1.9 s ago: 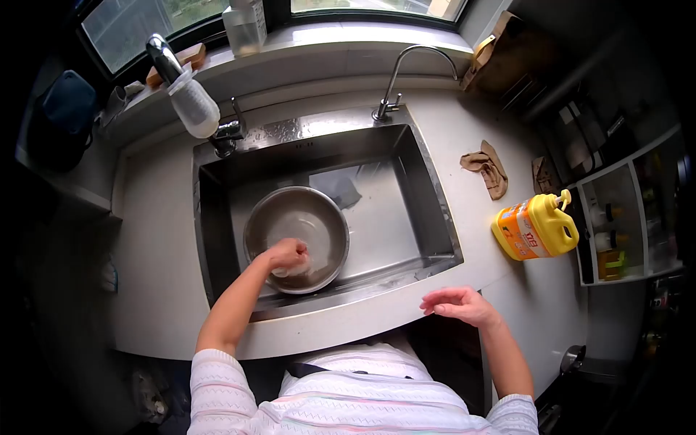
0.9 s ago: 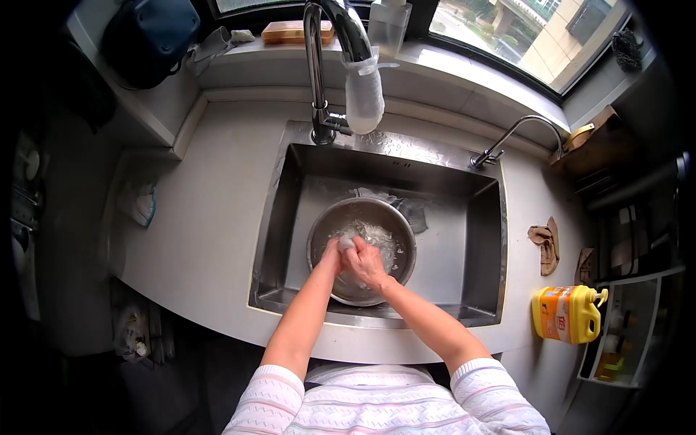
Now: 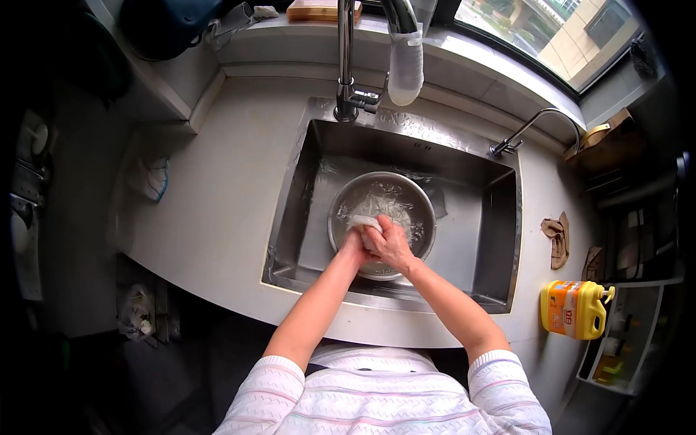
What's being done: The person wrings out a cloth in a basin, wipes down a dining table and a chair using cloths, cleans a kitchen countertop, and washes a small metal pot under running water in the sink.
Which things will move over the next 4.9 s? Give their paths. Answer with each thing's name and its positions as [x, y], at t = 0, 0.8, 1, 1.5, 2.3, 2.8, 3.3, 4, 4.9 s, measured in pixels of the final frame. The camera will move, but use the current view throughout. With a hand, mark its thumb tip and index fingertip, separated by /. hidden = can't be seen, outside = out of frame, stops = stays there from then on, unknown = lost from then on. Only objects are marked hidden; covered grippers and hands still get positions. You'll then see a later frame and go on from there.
white cloth: [367, 229] [389, 231] [404, 234] [395, 232] [419, 236] [424, 246] [503, 254] [533, 289] [538, 274]
left hand: [366, 222]/[373, 222] [377, 217]/[389, 223] [388, 214]/[408, 217] [410, 244]/[409, 240] [428, 252]/[419, 253] [426, 262]/[425, 224] [461, 226]/[458, 224] [528, 290]/[534, 281] [504, 240]/[498, 238]
right hand: [368, 227]/[371, 223] [404, 218]/[394, 218] [406, 204]/[389, 207] [384, 201]/[385, 205] [422, 190]/[421, 209] [435, 234]/[426, 248] [541, 269]/[538, 266] [539, 288]/[539, 281] [566, 271]/[564, 273]

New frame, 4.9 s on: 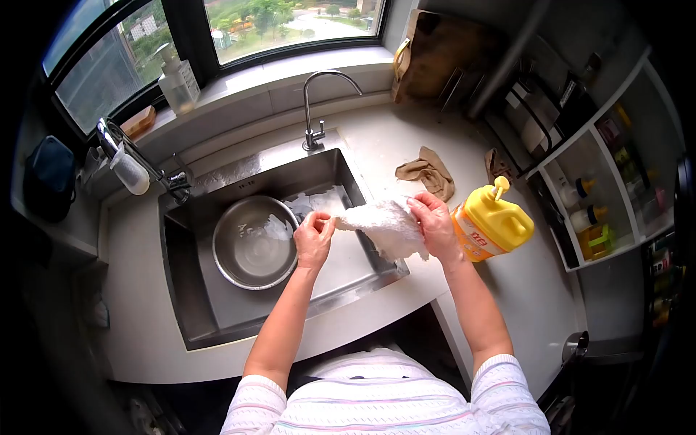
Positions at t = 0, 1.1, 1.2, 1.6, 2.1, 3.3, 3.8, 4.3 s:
white cloth: [386, 226] [463, 241] [443, 248] [324, 304] outside hidden hidden hidden
left hand: [333, 218]/[329, 219] [480, 237]/[491, 220] [412, 205]/[463, 206] [274, 291]/[309, 280] outside unknown
right hand: [409, 204]/[408, 207] [484, 152]/[480, 158] [500, 149]/[495, 147] [371, 270]/[352, 266] outside unknown

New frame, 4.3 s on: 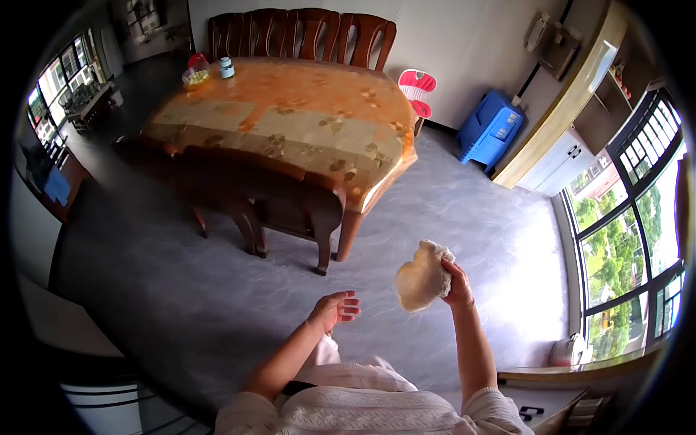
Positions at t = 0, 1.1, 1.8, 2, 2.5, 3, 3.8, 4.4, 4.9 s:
white cloth: [422, 276] [389, 115] [380, 96] [354, 124] [297, 89] [313, 87] [314, 85] [290, 103] [278, 108]
left hand: [347, 296]/[355, 297] [364, 161]/[360, 154] [361, 161]/[354, 155] [359, 163]/[350, 156] stops
right hand: [445, 260]/[433, 254] [388, 120]/[385, 116] [364, 107]/[359, 99] [358, 136]/[345, 131] [293, 98]/[285, 94] [315, 96]/[305, 92] [306, 90]/[301, 88] [290, 114]/[283, 116] [276, 116]/[267, 116]

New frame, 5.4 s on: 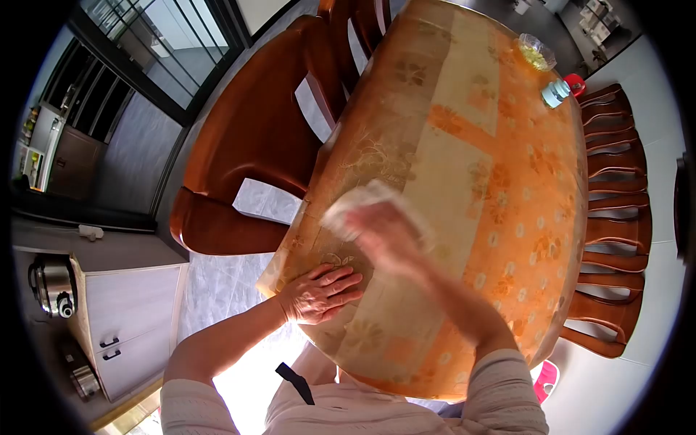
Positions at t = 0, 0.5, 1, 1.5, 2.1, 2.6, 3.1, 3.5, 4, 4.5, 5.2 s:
white cloth: [376, 215] [363, 211] [517, 277] [454, 286] [281, 289] [258, 244] [246, 262] [349, 234] [396, 122] [539, 239] [576, 277]
left hand: [339, 309]/[359, 292] [336, 301]/[343, 281] [333, 281]/[330, 255] [333, 276]/[328, 250] [326, 270]/[333, 247] [327, 277]/[329, 260] [331, 277]/[328, 254] [329, 273]/[328, 251] [330, 269]/[330, 248] [322, 266]/[324, 244] [307, 257]/[312, 236]
right hand: [369, 229]/[359, 214] [339, 225]/[332, 201] [506, 274]/[512, 256] [452, 318]/[452, 295] [257, 275]/[266, 264] [244, 220]/[255, 220] [241, 240]/[245, 237] [353, 266]/[354, 233] [382, 141]/[389, 123] [524, 251]/[529, 241] [566, 292]/[574, 279]

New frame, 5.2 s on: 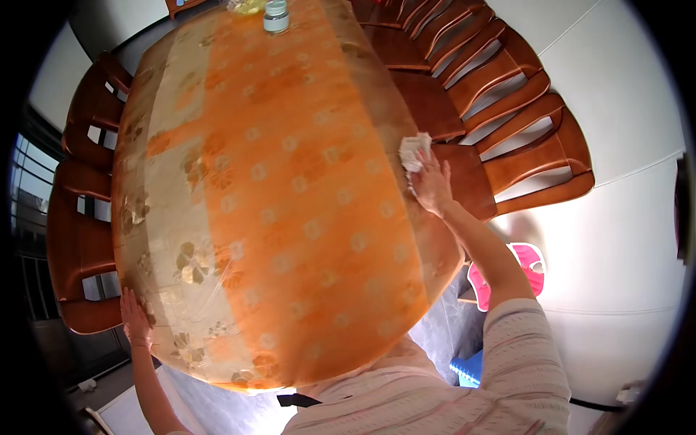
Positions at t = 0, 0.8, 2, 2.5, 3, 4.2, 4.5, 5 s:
white cloth: [415, 153] [436, 134] [353, 68] [319, 1] outside [210, 41] [260, 62] [407, 137]
glass bottle with pale blue sleeve: [276, 17] [276, 17] [276, 17] [276, 17] [276, 17] [329, 100] [396, 181] [469, 296]
pale blue bottle lid: [276, 5] [276, 5] [276, 5] [276, 5] [276, 5] [323, 80] [411, 174] [495, 303]
left hand: [137, 307]/[131, 291] [326, 263]/[305, 249] [326, 255]/[301, 238] [318, 242]/[296, 239] [298, 18]/[266, 19] [336, 79]/[320, 105] [407, 159]/[400, 202] [480, 277]/[486, 325]
right hand: [415, 178]/[417, 157] [422, 169]/[409, 149] [371, 121]/[348, 122] [315, 21]/[307, 15] [320, 22]/[307, 15] [211, 60]/[199, 60] [259, 80]/[244, 81] [361, 171]/[334, 180]

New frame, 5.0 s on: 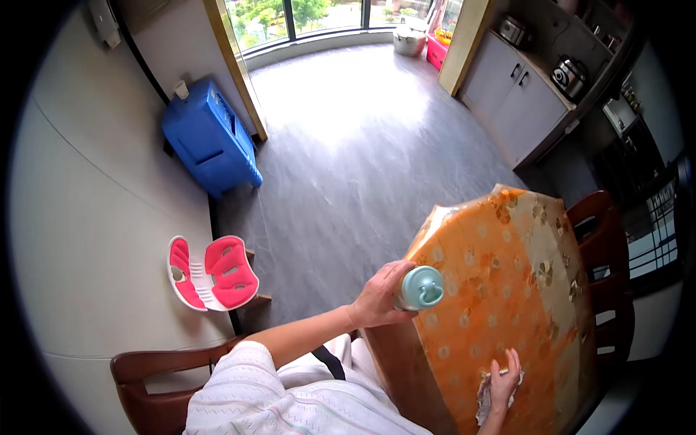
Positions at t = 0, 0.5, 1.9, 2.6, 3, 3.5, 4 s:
white cloth: [495, 395] [463, 324] hidden hidden hidden hidden hidden
glass bottle with pale blue sleeve: [409, 290] [340, 218] outside outside outside stops
pale blue bottle lid: [423, 287] [343, 199] [265, 58] [271, 62] [271, 63] [272, 63] [265, 62]
left hand: [415, 311]/[416, 263] [335, 226]/[336, 185] [143, 1]/[138, 2] outside outside outside outside
right hand: [489, 367]/[504, 354] [324, 220]/[355, 189] [261, 66]/[269, 59] [267, 68]/[274, 62] [267, 69]/[275, 64] [268, 69]/[278, 63] [261, 67]/[269, 64]

